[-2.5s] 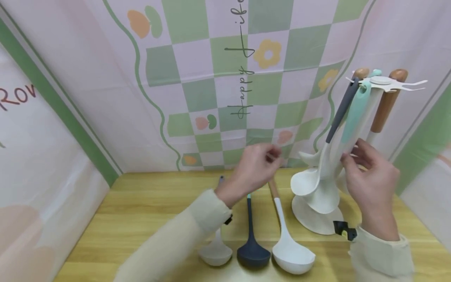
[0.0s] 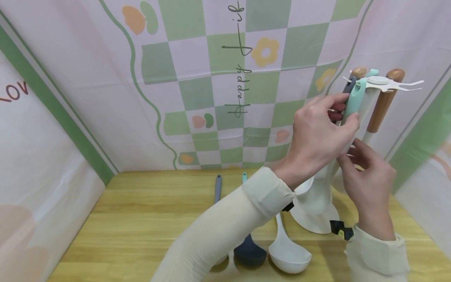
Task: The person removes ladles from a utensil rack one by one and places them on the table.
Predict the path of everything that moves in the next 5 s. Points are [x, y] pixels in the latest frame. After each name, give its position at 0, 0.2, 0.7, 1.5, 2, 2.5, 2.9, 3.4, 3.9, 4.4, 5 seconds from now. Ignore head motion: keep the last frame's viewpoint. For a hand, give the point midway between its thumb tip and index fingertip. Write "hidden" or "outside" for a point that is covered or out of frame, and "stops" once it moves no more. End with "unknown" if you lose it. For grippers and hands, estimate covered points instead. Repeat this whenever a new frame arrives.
white ladle with mint handle: [352, 108] [351, 108] [351, 110] [352, 148] [307, 183] [261, 177] [231, 168] [197, 182] [180, 196] [178, 207] [184, 213]
white utensil rack: [346, 149] [346, 149] [346, 151] [364, 104] [343, 148] stops
left hand: [361, 106] [361, 107] [360, 109] [365, 134] [330, 147] [275, 145] [240, 138] [207, 141] [194, 149] [194, 163] [200, 172]

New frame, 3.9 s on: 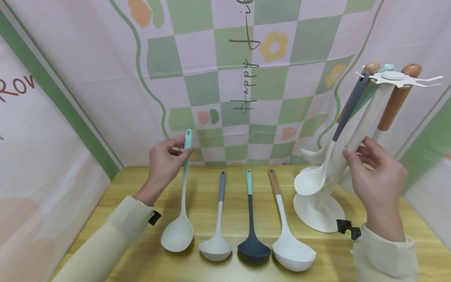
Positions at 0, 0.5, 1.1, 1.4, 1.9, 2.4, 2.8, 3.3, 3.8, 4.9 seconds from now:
white ladle with mint handle: [185, 192] [182, 203] [188, 209] [189, 210] [190, 214] stops
left hand: [199, 145] [198, 159] [204, 168] [206, 172] [209, 179] [210, 182] [209, 183] [209, 184] [209, 184] [211, 180]

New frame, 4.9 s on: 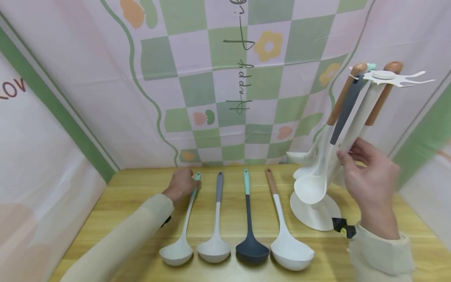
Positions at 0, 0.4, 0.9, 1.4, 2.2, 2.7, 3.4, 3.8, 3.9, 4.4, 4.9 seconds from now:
white ladle with charcoal handle: [333, 143] [333, 143] [333, 143] [333, 143] [331, 142] [330, 142] [328, 140] [323, 139] [321, 138] [289, 138] [257, 144]
left hand: [208, 181] [251, 152] [333, 120] [363, 100] [360, 104] [358, 103] [357, 100] [351, 98] [348, 98] [310, 101] [273, 109]

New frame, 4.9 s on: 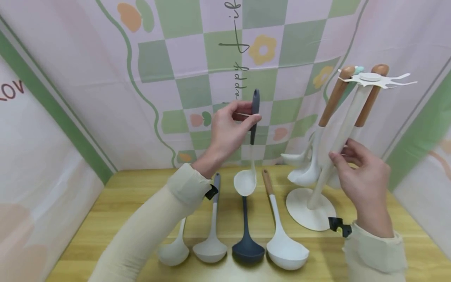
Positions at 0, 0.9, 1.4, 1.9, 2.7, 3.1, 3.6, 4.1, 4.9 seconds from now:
white ladle with charcoal handle: [252, 144] [205, 156] [181, 167] [165, 180] [152, 208] [153, 211] [156, 214] [157, 216] [158, 218]
left hand: [268, 111] [215, 126] [196, 138] [184, 150] [174, 174] [175, 179] [180, 183] [182, 188] [181, 192]

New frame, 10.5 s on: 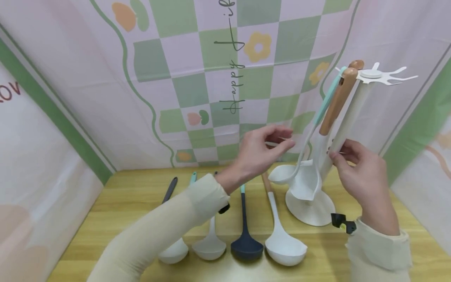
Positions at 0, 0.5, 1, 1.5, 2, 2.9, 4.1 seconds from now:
white ladle with wooden handle: [323, 136] [323, 136] [323, 137] [323, 137] [322, 139] [314, 147] [281, 172]
left hand: [302, 139] [340, 114] [343, 112] [342, 108] [338, 111] [329, 122] [299, 151]

